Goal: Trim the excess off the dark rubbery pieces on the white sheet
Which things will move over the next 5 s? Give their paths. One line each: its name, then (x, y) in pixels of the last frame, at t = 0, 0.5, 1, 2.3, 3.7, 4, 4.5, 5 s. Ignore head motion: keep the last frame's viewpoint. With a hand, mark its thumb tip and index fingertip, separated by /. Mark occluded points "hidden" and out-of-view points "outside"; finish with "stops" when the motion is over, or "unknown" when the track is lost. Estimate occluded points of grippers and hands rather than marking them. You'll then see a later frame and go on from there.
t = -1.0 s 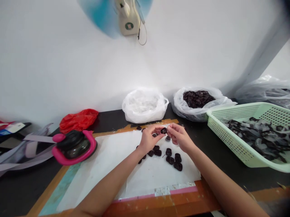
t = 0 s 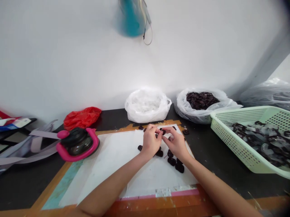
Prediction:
small dark rubbery piece: (162, 131) (163, 132) (163, 128) (167, 129) (167, 128) (167, 128) (166, 130) (167, 132)
left hand: (161, 132)/(162, 135) (162, 126)/(161, 128) (166, 132)/(164, 125) (168, 133)/(168, 128) (166, 131)/(168, 126) (167, 132)/(168, 126) (165, 128)/(166, 130) (164, 127)/(164, 131)
right hand: (164, 137)/(162, 130) (166, 133)/(166, 130) (169, 130)/(167, 129) (169, 129)/(169, 133) (170, 128)/(171, 132) (169, 128)/(170, 133) (168, 130)/(169, 133) (166, 134)/(166, 131)

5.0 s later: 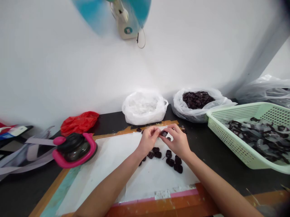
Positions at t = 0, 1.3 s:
left hand: (161, 129)/(161, 132) (149, 134)/(150, 131)
right hand: (162, 135)/(162, 132) (222, 112)/(225, 109)

